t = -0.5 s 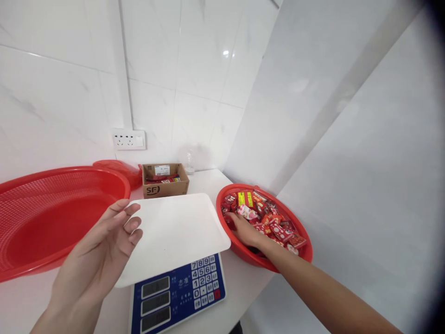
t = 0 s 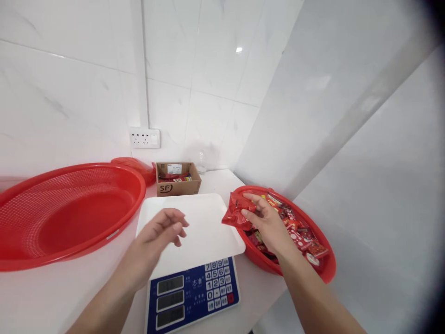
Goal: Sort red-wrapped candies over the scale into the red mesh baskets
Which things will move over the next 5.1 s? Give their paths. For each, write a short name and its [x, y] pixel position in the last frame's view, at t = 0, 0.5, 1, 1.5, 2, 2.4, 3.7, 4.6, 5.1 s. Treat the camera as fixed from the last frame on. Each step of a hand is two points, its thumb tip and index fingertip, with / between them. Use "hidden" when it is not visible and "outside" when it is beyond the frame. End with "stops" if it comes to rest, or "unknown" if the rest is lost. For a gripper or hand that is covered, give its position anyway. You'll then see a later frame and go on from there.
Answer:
red bride-and-groom candy packet: [238, 212] [204, 229] [200, 234] [204, 237] [204, 237] [193, 232] [194, 237] [191, 233] [189, 239]
left hand: [182, 222]/[184, 219] [196, 234]/[195, 228] [196, 233]/[193, 211] [204, 251]/[192, 209] [202, 252]/[195, 214] [192, 248]/[185, 211] [188, 235]/[196, 219] [195, 245]/[194, 219] [183, 241]/[191, 221]
right hand: [242, 209]/[242, 197] [201, 236]/[196, 226] [221, 222]/[216, 206] [214, 223]/[210, 225] [210, 217]/[209, 231] [200, 209]/[199, 224] [198, 221]/[196, 232] [205, 216]/[209, 237] [194, 240]/[188, 241]

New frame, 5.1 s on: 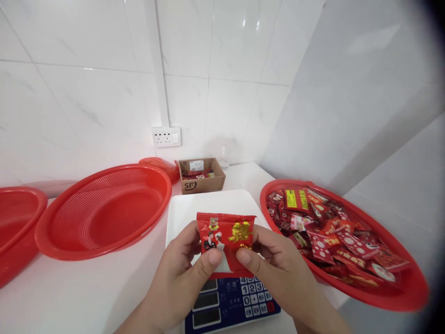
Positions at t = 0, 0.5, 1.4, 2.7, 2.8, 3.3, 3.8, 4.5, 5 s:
red bride-and-groom candy packet: [225, 244] [226, 246] [221, 261] [226, 258] [227, 258] [227, 260] [226, 254] [224, 250] [209, 224]
left hand: [219, 248]/[224, 223] [218, 243]/[224, 228] [194, 229]/[197, 251] [206, 241]/[202, 267] [206, 241]/[201, 267] [205, 248]/[200, 272] [229, 272]/[238, 250] [225, 253]/[234, 240] [209, 222]/[196, 201]
right hand: [232, 247]/[222, 246] [231, 247]/[219, 240] [222, 277]/[217, 276] [232, 274]/[210, 254] [232, 274]/[209, 254] [233, 277]/[212, 258] [230, 283]/[212, 256] [223, 272]/[209, 247] [229, 246]/[220, 237]

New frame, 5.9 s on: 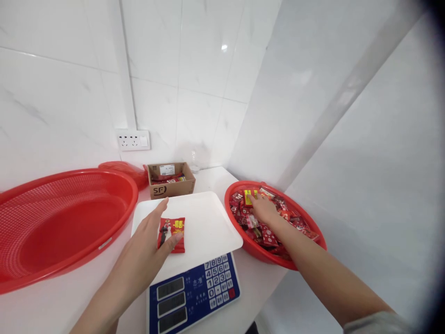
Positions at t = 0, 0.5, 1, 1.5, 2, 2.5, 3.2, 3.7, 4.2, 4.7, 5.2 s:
square red candy packet with gold edge: hidden hidden hidden hidden [264, 214] [226, 264] [216, 239] [208, 240] stops
dark red candy packet: hidden hidden hidden hidden hidden [194, 245] [160, 211] [163, 216] [192, 236] [216, 224] [199, 227]
dark red candy packet: hidden hidden hidden hidden hidden [191, 252] [149, 218] [149, 225] [177, 238] [183, 244] [162, 275]
left hand: [174, 228]/[165, 200] [176, 230]/[169, 203] [177, 230]/[171, 203] [176, 231]/[173, 206] [179, 233]/[179, 210] [202, 267]/[199, 221] [159, 212]/[163, 204] [167, 220]/[168, 212] [188, 239]/[193, 232] [184, 229]/[187, 240] [161, 258]/[161, 276]
right hand: [248, 206]/[248, 198] [242, 230]/[234, 209] [231, 222]/[230, 215] [237, 211]/[238, 207] [259, 196]/[255, 198] [217, 240]/[203, 235] [211, 217]/[200, 216] [205, 220]/[201, 213] [198, 236]/[201, 239] [221, 224]/[221, 228] [209, 230]/[205, 222]

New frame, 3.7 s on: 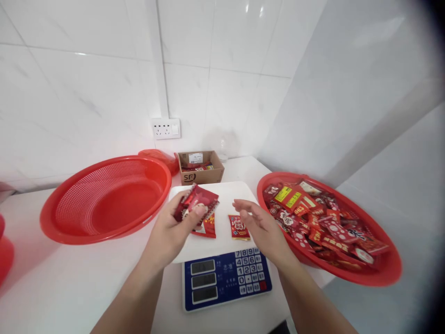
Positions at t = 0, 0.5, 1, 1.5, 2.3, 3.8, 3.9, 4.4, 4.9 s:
square red candy packet with gold edge: [239, 226] [239, 226] [239, 226] [239, 226] [239, 226] [251, 221] [248, 221] [250, 218] [250, 218]
dark red candy packet: [200, 200] [231, 224] [254, 215] [235, 214] stops
dark red candy packet: [186, 208] [213, 224] [214, 230] [193, 258] [211, 266] [214, 271] [219, 270] [227, 266] [230, 236]
left hand: [204, 205]/[203, 197] [227, 226]/[228, 220] [219, 215]/[221, 227] [197, 239]/[197, 256] [224, 263]/[217, 244] [221, 275]/[222, 254] [223, 275]/[221, 253] [225, 269]/[224, 255] [211, 257]/[213, 247]
right hand: [239, 210]/[234, 202] [234, 225]/[237, 228] [258, 215]/[258, 220] [243, 220]/[238, 211] [250, 211]/[246, 199] [244, 233]/[237, 218] [245, 234]/[237, 220] [239, 260]/[225, 243] [243, 235]/[235, 229]

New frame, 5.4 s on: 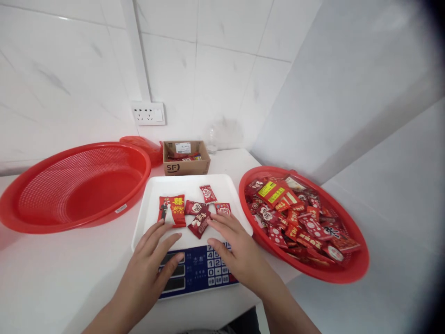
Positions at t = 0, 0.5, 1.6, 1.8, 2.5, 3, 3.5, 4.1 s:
red bride-and-groom candy packet: [172, 211] [172, 211] [172, 211] [172, 211] [176, 208] [154, 195] [134, 201] [109, 209]
left hand: [178, 251]/[182, 236] [182, 249]/[183, 229] [145, 223]/[141, 206] [95, 221]/[93, 210] [166, 226]/[182, 214] [142, 196]/[141, 202] [127, 193]/[124, 189] [194, 233]/[203, 224]
right hand: [210, 238]/[204, 221] [222, 251]/[214, 234] [265, 245]/[259, 231] [262, 232]/[258, 219] [259, 231]/[255, 219] stops

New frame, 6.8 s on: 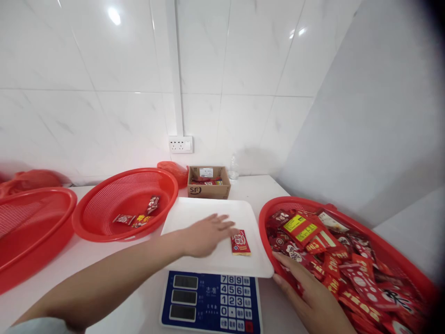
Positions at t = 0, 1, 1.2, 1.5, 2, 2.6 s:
left hand: [212, 237]/[234, 229] [154, 207]/[150, 194] [152, 236]/[149, 218] [155, 249]/[158, 234] [155, 251]/[158, 239] [155, 252]/[159, 243]
right hand: [276, 272]/[272, 255] [285, 270]/[275, 252] [306, 279]/[291, 267] [299, 287]/[280, 248] [282, 257]/[278, 254] [304, 238]/[300, 236]

